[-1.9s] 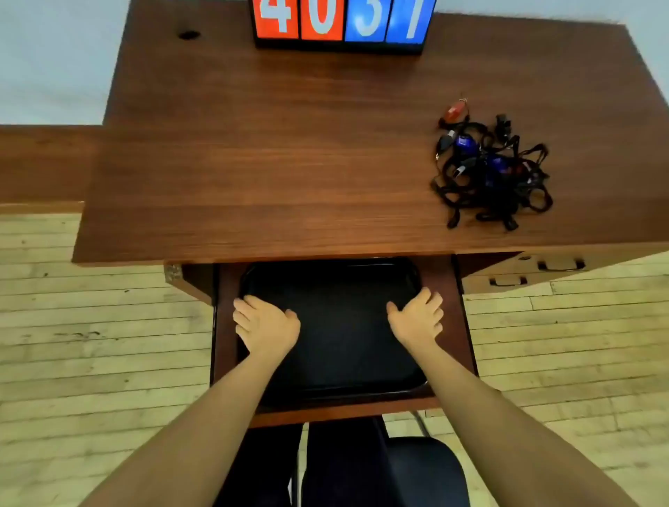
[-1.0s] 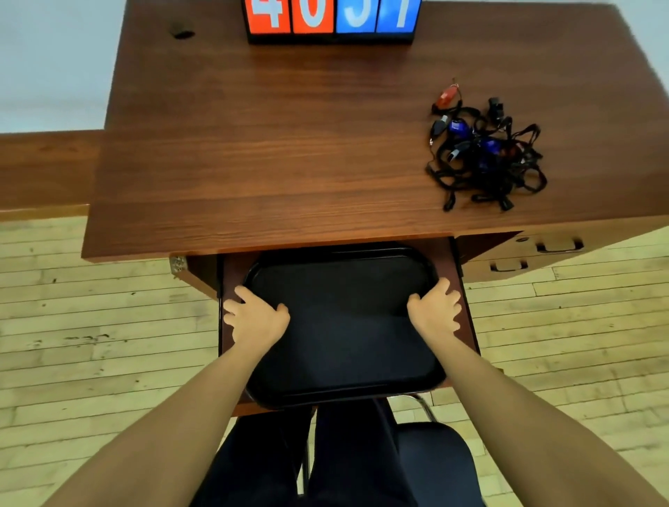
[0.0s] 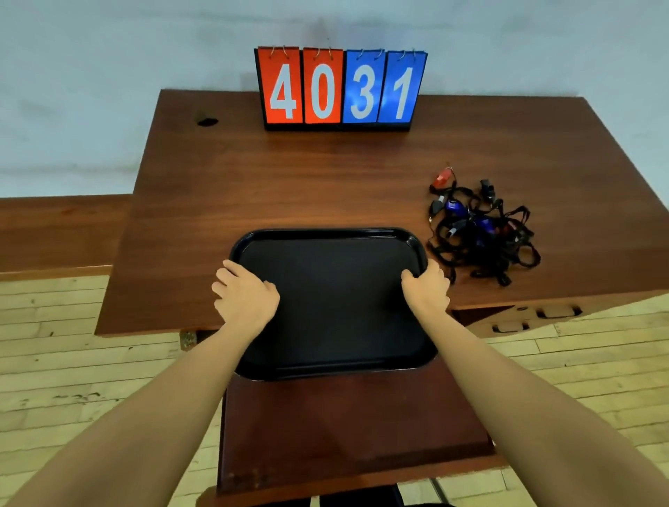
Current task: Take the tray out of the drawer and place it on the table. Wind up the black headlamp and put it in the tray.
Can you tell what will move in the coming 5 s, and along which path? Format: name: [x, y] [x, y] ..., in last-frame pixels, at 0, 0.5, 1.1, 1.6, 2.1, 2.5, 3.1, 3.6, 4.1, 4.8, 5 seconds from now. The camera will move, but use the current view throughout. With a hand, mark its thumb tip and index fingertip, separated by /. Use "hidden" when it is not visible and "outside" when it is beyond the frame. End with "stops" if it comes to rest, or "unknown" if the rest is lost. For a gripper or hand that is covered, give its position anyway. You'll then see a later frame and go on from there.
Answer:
black plastic tray: [330, 301] [335, 258] [334, 248] stops
black whistle with lanyard: [437, 206] [437, 206] [437, 206] [437, 206] [436, 202] [426, 197] [397, 194] [361, 181] [362, 184] [358, 173] [351, 181]
left hand: [266, 281]/[222, 260] [283, 242]/[244, 221] [286, 237]/[258, 210] [388, 225]/[383, 220] [418, 197]/[420, 191] [421, 195]/[429, 176] [387, 188]/[387, 187] [350, 182]/[354, 177] [353, 189]/[357, 186] [348, 186]/[353, 185] [341, 184]/[342, 181]
right hand: [406, 269]/[429, 261] [399, 230]/[422, 221] [396, 223]/[419, 211] [447, 222]/[443, 216] [427, 204]/[443, 205] [434, 201]/[434, 197] [402, 196]/[400, 190] [386, 169]/[374, 169] [376, 163]/[372, 180] [348, 200]/[354, 197] [348, 204]/[339, 196]

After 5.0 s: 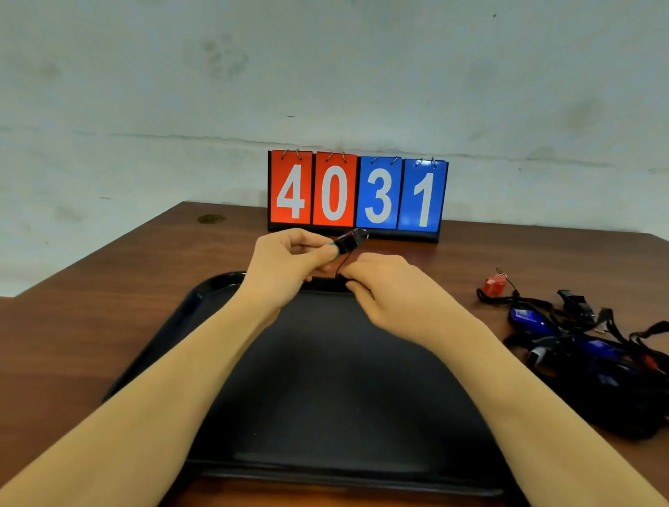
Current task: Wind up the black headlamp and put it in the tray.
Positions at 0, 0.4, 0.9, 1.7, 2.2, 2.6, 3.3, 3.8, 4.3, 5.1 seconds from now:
black whistle with lanyard: [348, 241] [358, 268] [380, 271] [344, 240] [370, 220] [400, 235] [376, 222] [361, 237] [381, 252] [374, 222]
left hand: [333, 247]/[335, 244] [352, 275]/[362, 253] [360, 276]/[363, 259] [330, 245]/[327, 234] [356, 219]/[357, 208] [378, 236]/[381, 224] [354, 229]/[354, 218] [345, 232]/[345, 223] [363, 248]/[369, 238] [354, 223]/[355, 215]
right hand: [342, 277]/[330, 270] [360, 258]/[352, 249] [376, 248]/[371, 246] [355, 251]/[348, 251] [378, 191]/[370, 190] [396, 206]/[391, 207] [372, 250]/[370, 257] [378, 229]/[373, 230] [395, 220]/[385, 219] [372, 243]/[372, 265]

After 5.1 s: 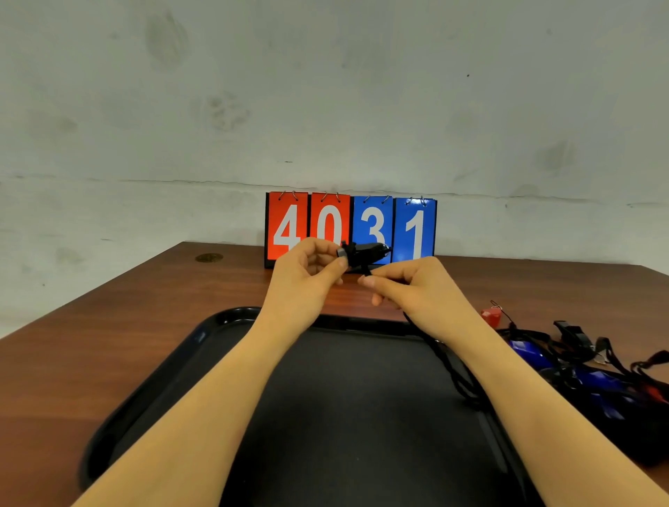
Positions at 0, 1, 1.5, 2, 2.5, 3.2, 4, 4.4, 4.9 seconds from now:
black whistle with lanyard: [365, 254] [373, 277] [386, 277] [352, 254] [358, 272] [380, 274] [365, 259] [367, 267] [359, 270]
left hand: [346, 256]/[347, 248] [356, 274]/[363, 264] [365, 276]/[373, 266] [334, 255]/[334, 249] [342, 268]/[348, 260] [360, 271]/[368, 262] [351, 258]/[348, 265] [363, 264]/[364, 245] [370, 276]/[359, 262]
right hand: [363, 274]/[364, 297] [382, 256]/[374, 250] [389, 260]/[386, 261] [361, 282]/[351, 285] [377, 272]/[368, 264] [387, 257]/[385, 254] [378, 260]/[373, 253] [374, 267]/[370, 264] [377, 266]/[374, 263]

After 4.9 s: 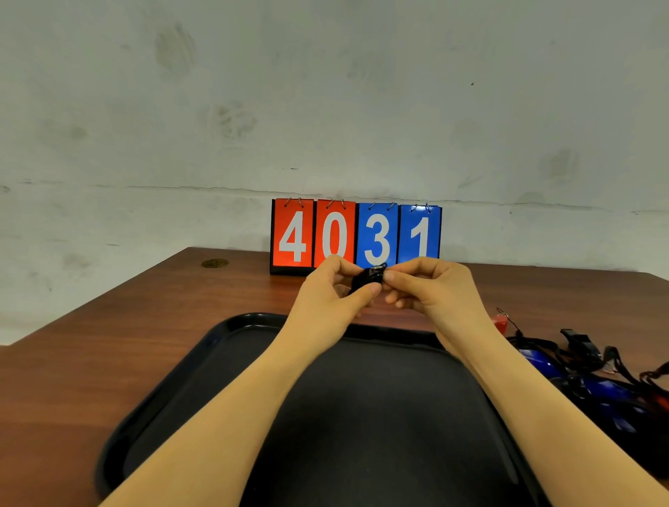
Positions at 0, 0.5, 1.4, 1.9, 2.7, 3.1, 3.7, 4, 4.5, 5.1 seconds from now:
black whistle with lanyard: [367, 278] [364, 283] [358, 289] [357, 289] [357, 297] [370, 301] [364, 297] [365, 303] [360, 305] [354, 309]
left hand: [378, 284]/[367, 269] [380, 287]/[378, 266] [374, 290]/[373, 275] [365, 282]/[368, 277] [370, 289]/[371, 288] [377, 290]/[385, 289] [364, 282]/[371, 283] [368, 286]/[373, 288] [355, 285]/[355, 284] [352, 290]/[358, 284]
right hand: [385, 274]/[382, 271] [379, 275]/[382, 278] [379, 281]/[376, 277] [371, 286]/[368, 281] [375, 299]/[373, 293] [378, 303]/[387, 296] [378, 295]/[374, 291] [374, 302]/[376, 295] [370, 300]/[368, 291] [366, 302]/[366, 301]

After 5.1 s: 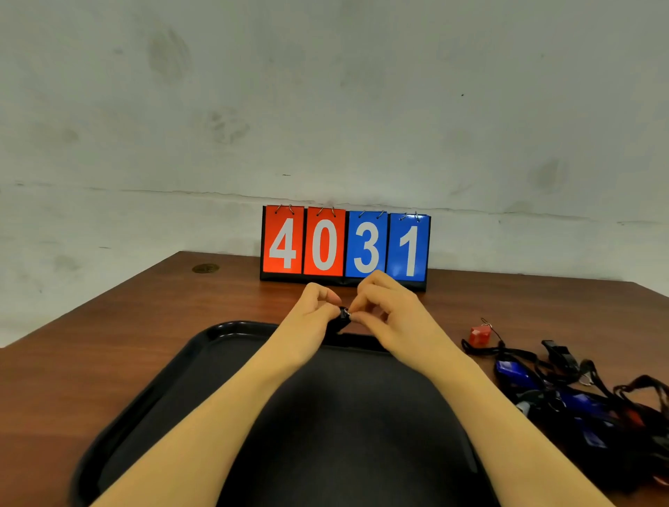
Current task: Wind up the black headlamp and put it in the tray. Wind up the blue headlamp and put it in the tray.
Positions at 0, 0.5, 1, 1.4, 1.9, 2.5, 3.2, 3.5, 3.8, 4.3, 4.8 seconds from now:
black whistle with lanyard: [338, 320] [330, 286] [249, 303] [244, 329] [250, 330] [249, 334] stops
blue whistle with lanyard: [516, 374] [516, 374] [516, 374] [516, 374] [516, 374] [516, 374] [516, 374] [516, 374] [516, 374] [516, 363] [443, 325]
left hand: [336, 301]/[342, 295] [340, 281]/[338, 266] [258, 310]/[264, 286] [251, 339]/[250, 320] [255, 341]/[258, 317] [291, 334]/[296, 325] [479, 350]/[489, 348] [490, 359]/[494, 341] [503, 359]/[499, 354] [503, 361]/[501, 349] [426, 326]/[430, 309]
right hand: [349, 313]/[349, 313] [347, 277]/[349, 280] [270, 301]/[268, 303] [261, 331]/[259, 331] [263, 336]/[263, 334] [335, 327]/[333, 332] [506, 353]/[516, 350] [513, 350]/[505, 350] [516, 320]/[511, 320] [537, 348]/[509, 339] [445, 331]/[443, 297]

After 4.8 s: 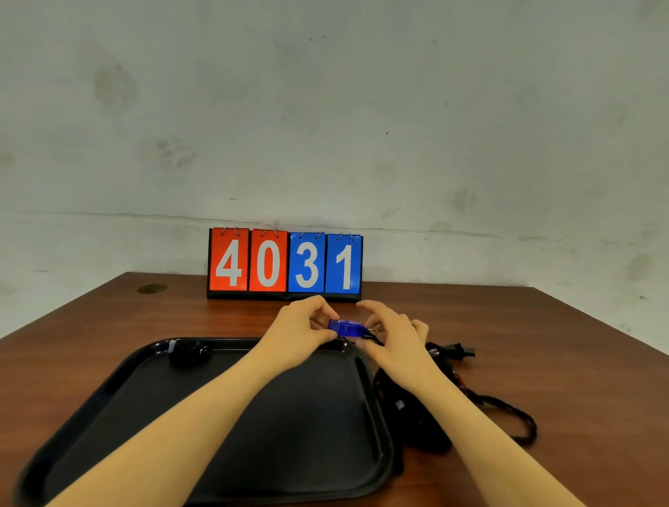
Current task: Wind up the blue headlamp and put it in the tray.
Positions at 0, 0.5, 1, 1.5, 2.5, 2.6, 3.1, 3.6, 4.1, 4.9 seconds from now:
blue whistle with lanyard: [348, 329] [353, 345] [357, 305] [346, 279] [300, 278] [296, 275] [278, 250] [278, 263] [281, 277] [288, 320]
tangled bunch of whistles and lanyards: [431, 399] [429, 405] [428, 401] [419, 395] [411, 396] stops
left hand: [338, 331]/[340, 317] [343, 342]/[344, 331] [341, 301]/[340, 291] [333, 281]/[327, 268] [285, 282]/[282, 268] [281, 280]/[283, 262] [267, 257]/[267, 246] [260, 268]/[264, 258] [269, 286]/[271, 277] [277, 318]/[282, 305]
right hand: [354, 335]/[354, 306] [368, 328]/[367, 352] [372, 323]/[371, 334] [387, 277]/[380, 287] [339, 321]/[333, 335] [342, 301]/[333, 316] [347, 242]/[334, 255] [340, 245]/[334, 246] [278, 302]/[278, 299] [286, 308]/[282, 299]

